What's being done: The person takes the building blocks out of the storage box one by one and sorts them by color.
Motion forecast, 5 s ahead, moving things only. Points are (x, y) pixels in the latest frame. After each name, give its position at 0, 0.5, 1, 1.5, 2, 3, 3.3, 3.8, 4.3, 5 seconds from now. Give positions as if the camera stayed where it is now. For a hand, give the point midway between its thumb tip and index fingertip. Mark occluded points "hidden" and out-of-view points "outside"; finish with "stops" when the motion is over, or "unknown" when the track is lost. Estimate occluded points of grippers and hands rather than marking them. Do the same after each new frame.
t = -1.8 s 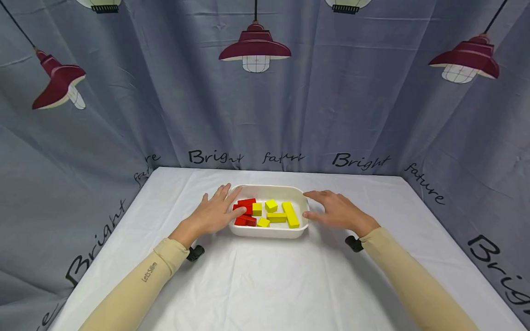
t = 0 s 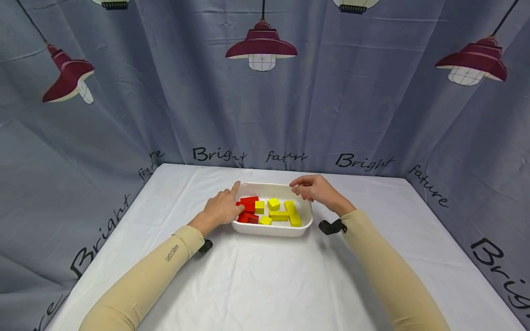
short yellow rectangular block: (279, 216) (279, 216) (279, 216) (279, 216) (278, 216) (278, 212) (279, 208) (287, 197) (302, 190) (317, 190)
right hand: (298, 188) (290, 195) (286, 203) (285, 212) (286, 216) (287, 210) (287, 206) (296, 197) (311, 189) (326, 190)

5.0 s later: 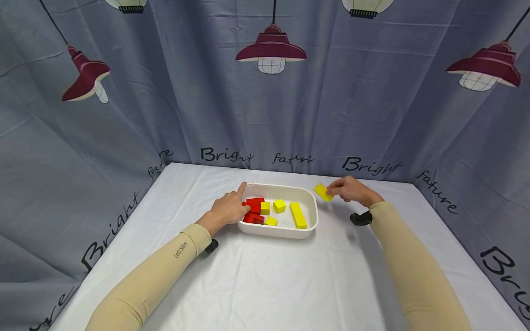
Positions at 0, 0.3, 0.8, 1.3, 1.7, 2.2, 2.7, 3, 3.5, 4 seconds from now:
short yellow rectangular block: (323, 192) (325, 198) (324, 203) (325, 202) (326, 201) (325, 198) stops
right hand: (332, 193) (334, 197) (333, 202) (334, 202) (335, 204) (336, 200) (335, 198) (334, 197) (331, 197) (327, 198)

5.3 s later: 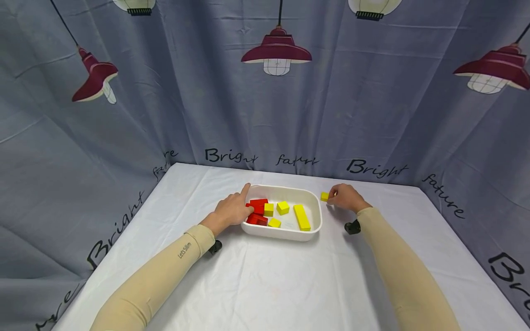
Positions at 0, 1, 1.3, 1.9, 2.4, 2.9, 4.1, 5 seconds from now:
right hand: (336, 202) (337, 198) (334, 198) (325, 196) (316, 194) (305, 197) (302, 204) (303, 204)

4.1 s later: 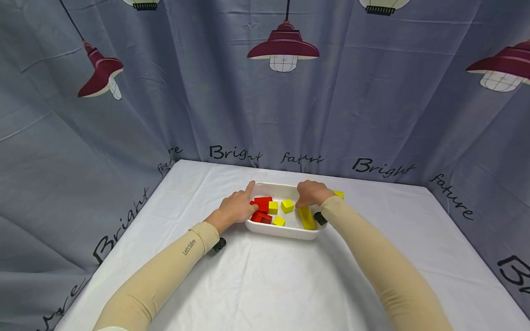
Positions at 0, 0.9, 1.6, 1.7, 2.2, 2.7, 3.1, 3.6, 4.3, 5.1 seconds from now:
long yellow rectangular block: (306, 217) (307, 217) (308, 216) (308, 216) (305, 218) (302, 217) (301, 212) (302, 212) (300, 207) (313, 191)
right hand: (307, 203) (308, 203) (310, 204) (309, 205) (304, 207) (297, 208) (308, 210) (319, 213) (316, 208) (331, 194)

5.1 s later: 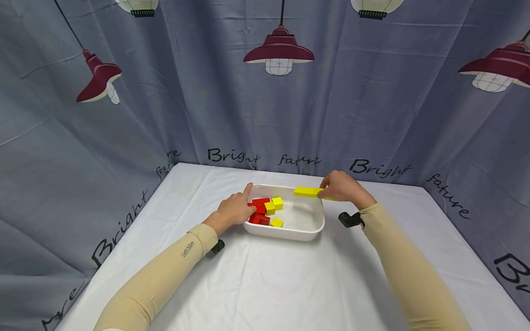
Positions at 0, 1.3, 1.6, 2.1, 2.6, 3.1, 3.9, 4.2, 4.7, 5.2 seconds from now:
long yellow rectangular block: (310, 192) (351, 201) (354, 207) (355, 207) (356, 201) stops
right hand: (327, 194) (371, 204) (373, 208) (374, 209) (376, 204) (375, 202) (357, 196) (347, 194) (330, 194) (315, 195)

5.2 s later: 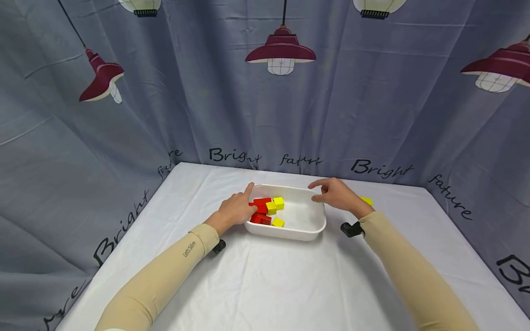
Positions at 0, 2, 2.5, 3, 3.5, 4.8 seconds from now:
yellow cube: (278, 202) (278, 202) (278, 203) (280, 204) (286, 198) (322, 190)
right hand: (317, 195) (287, 201) (286, 202) (288, 204) (294, 198) (332, 189)

